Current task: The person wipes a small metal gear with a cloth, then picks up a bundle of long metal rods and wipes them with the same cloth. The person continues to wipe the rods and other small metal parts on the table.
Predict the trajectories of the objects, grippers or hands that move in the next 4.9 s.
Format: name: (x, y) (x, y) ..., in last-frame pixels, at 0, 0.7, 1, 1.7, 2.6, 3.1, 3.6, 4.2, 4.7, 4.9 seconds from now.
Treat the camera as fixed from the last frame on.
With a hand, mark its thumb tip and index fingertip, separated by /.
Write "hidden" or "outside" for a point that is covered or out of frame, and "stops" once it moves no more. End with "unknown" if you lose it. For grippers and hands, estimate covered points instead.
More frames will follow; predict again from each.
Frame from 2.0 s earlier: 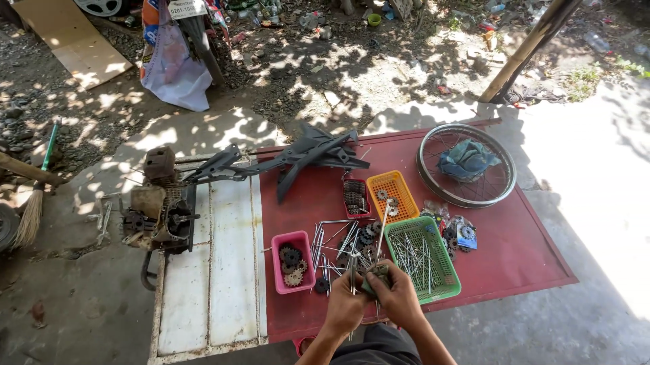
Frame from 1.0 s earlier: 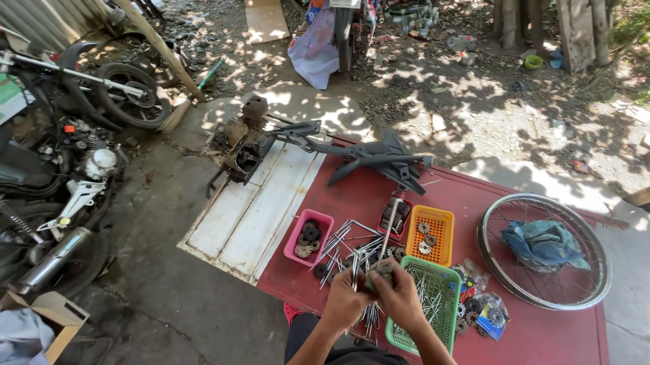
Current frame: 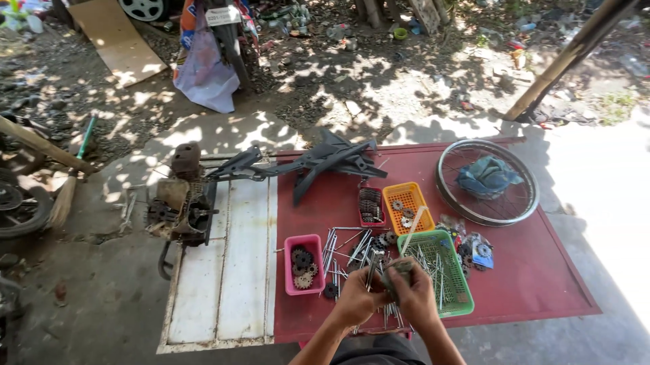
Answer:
grey-green cloth rag: (398, 272) (460, 220) (438, 260) (435, 250) (484, 292) (481, 261) (437, 250) (428, 243) (463, 250) (462, 251)
bundle of long metal rods: (369, 279) (420, 282) (415, 277) (400, 284) (441, 296) (457, 280) (413, 256) (393, 249) (441, 258) (442, 264)
single metal spoke: (410, 235) (444, 266) (434, 223) (435, 229) (472, 275) hidden hidden hidden hidden hidden
single metal spoke: hidden hidden hidden hidden hidden hidden hidden (429, 219) (464, 217) (460, 218)
left hand: (395, 297)/(387, 290) (444, 293)/(442, 295) (446, 288)/(438, 288) (422, 299)/(420, 300) (455, 297)/(457, 305) (465, 283)/(474, 280) (418, 261)/(429, 266) (413, 255)/(415, 258) (461, 266)/(460, 263) (462, 274)/(460, 272)
right hand: (390, 272)/(388, 272) (455, 219)/(452, 221) (432, 260)/(430, 264) (427, 249)/(425, 251) (477, 289)/(480, 292) (482, 257)/(469, 257) (426, 248)/(424, 246) (440, 222)/(415, 232) (453, 255)/(451, 255) (458, 256)/(452, 257)

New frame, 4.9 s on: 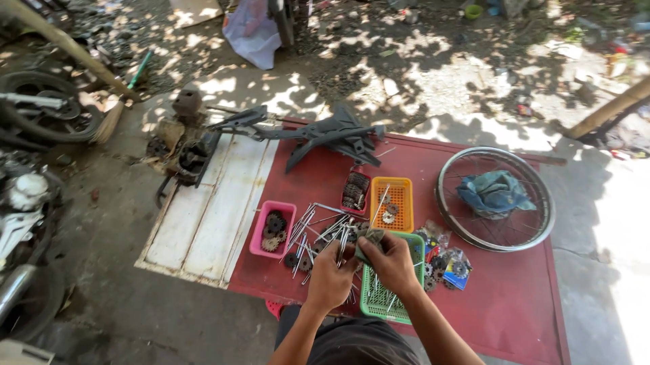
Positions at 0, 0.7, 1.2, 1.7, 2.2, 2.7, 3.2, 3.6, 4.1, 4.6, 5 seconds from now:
grey-green cloth rag: (370, 240) (338, 237) (351, 249) (419, 218) (365, 241) (393, 217) (329, 254) (367, 233) (366, 240) (373, 225) (352, 256)
bundle of long metal rods: (342, 246) (311, 235) (319, 247) (355, 252) (342, 243) (336, 251) (306, 250) (305, 259) (336, 262) (327, 251) (332, 247)
single metal spoke: (379, 208) (354, 205) (370, 225) (388, 244) (369, 210) (362, 245) (347, 228) (338, 251) (370, 219) (367, 225) (373, 227)
left hand: (358, 261)/(357, 259) (329, 248)/(329, 247) (332, 262)/(330, 267) (372, 270)/(369, 271) (366, 257)/(364, 251) (349, 266)/(352, 266) (319, 271)/(317, 269) (317, 274)/(321, 274) (357, 276)/(355, 275) (348, 270)/(343, 266) (344, 270)/(341, 267)
right hand: (362, 243)/(359, 244) (328, 237)/(326, 237) (346, 243)/(343, 254) (414, 213)/(407, 222) (357, 244)/(355, 243) (388, 212)/(382, 212) (323, 251)/(323, 248) (361, 229)/(359, 231) (358, 242)/(356, 245) (366, 223)/(364, 229) (343, 255)/(342, 254)

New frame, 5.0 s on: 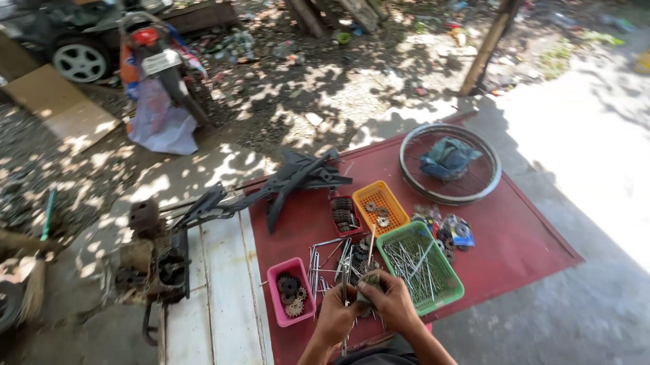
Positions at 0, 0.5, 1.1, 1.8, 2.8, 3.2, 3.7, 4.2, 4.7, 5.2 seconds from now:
grey-green cloth rag: (369, 284) (398, 263) (399, 249) (383, 259) (410, 258) (405, 262) (395, 244) (395, 282) (417, 247) (382, 295)
bundle of long metal rods: (345, 287) (363, 298) (385, 315) (358, 298) (379, 295) (382, 303) (371, 306) (372, 276) (378, 287) (364, 305)
single metal spoke: (371, 248) (395, 249) (401, 288) (380, 253) (404, 263) (400, 253) (388, 282) (406, 250) (404, 270) (368, 263)
left hand: (368, 301)/(365, 300) (388, 309)/(385, 307) (406, 322)/(407, 319) (374, 303)/(377, 304) (394, 308)/(397, 313) (408, 308)/(407, 310) (387, 315)/(388, 317) (389, 293)/(390, 297) (389, 302)/(393, 302) (390, 312)/(386, 305)
right hand: (360, 287)/(359, 288) (394, 260)/(389, 259) (393, 245)/(392, 251) (375, 258)/(372, 258) (401, 257)/(400, 263) (398, 256)/(398, 265) (389, 243)/(388, 247) (385, 281)/(389, 288) (408, 241)/(411, 248) (376, 301)/(380, 304)

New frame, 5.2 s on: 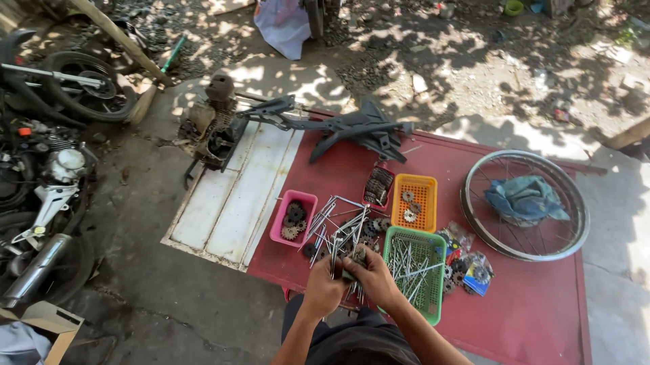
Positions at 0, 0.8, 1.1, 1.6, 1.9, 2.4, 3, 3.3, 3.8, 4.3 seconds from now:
grey-green cloth rag: (354, 261) (369, 261) (411, 273) (368, 259) (413, 284) (423, 296) (372, 245) stops
bundle of long metal rods: (334, 259) (352, 247) (341, 271) (338, 260) (366, 272) (387, 275) (357, 245) (344, 243) (339, 234) (354, 252)
single metal spoke: (360, 229) (399, 242) (384, 262) (376, 230) (420, 249) (426, 277) hidden hidden hidden hidden
left hand: (351, 278)/(352, 270) (357, 270)/(359, 268) (342, 289)/(345, 291) (362, 269)/(361, 272) (382, 279)/(384, 280) (392, 272)/(400, 275) (356, 250)/(362, 262) (342, 247)/(347, 261) (347, 245)/(353, 248) (370, 261)/(376, 254)
right hand: (346, 262)/(348, 267) (359, 254)/(361, 259) (408, 264)/(408, 265) (356, 256)/(356, 257) (400, 278)/(402, 285) (416, 291)/(423, 299) (363, 241)/(366, 239) (363, 239)/(365, 242) (368, 242)/(375, 239) (379, 255)/(368, 234)

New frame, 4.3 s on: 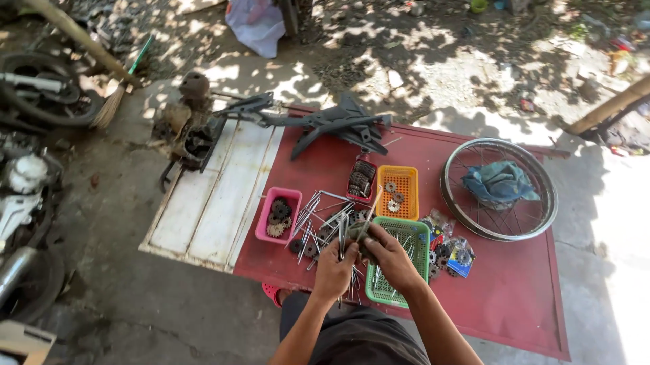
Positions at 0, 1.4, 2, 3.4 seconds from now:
grey-green cloth rag: (360, 237) (354, 251) (358, 259) (359, 250)
bundle of long metal rods: (342, 240) (329, 246) (341, 253) (347, 239)
single metal spoke: (370, 215) (382, 233) (368, 225) (385, 228)
left hand: (358, 248)/(363, 242) (332, 263)/(330, 265) (357, 272)/(361, 270) (352, 264)/(358, 260)
right hand: (366, 242)/(355, 222) (356, 246)/(352, 249) (354, 257)/(350, 253) (352, 247)/(352, 245)

